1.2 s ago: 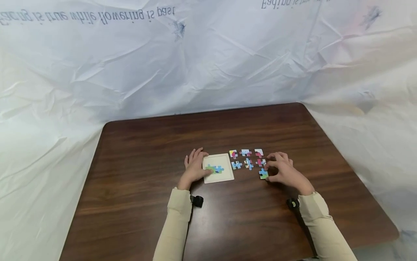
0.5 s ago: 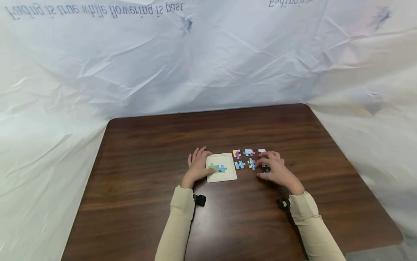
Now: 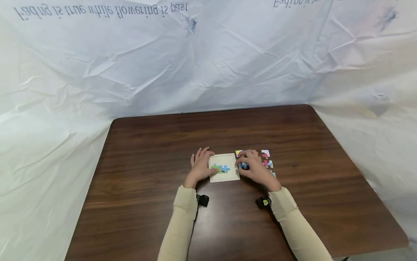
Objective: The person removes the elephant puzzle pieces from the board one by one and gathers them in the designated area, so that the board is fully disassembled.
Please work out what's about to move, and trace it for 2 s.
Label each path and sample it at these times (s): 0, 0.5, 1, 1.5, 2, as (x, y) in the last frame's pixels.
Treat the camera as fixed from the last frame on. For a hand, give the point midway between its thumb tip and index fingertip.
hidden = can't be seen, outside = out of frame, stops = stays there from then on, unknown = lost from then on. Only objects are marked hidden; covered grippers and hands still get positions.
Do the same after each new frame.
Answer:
blue edge puzzle piece: (225, 169) (225, 169) (224, 169) (232, 166) (254, 173)
right hand: (238, 170) (229, 172) (229, 172) (240, 169) (262, 176)

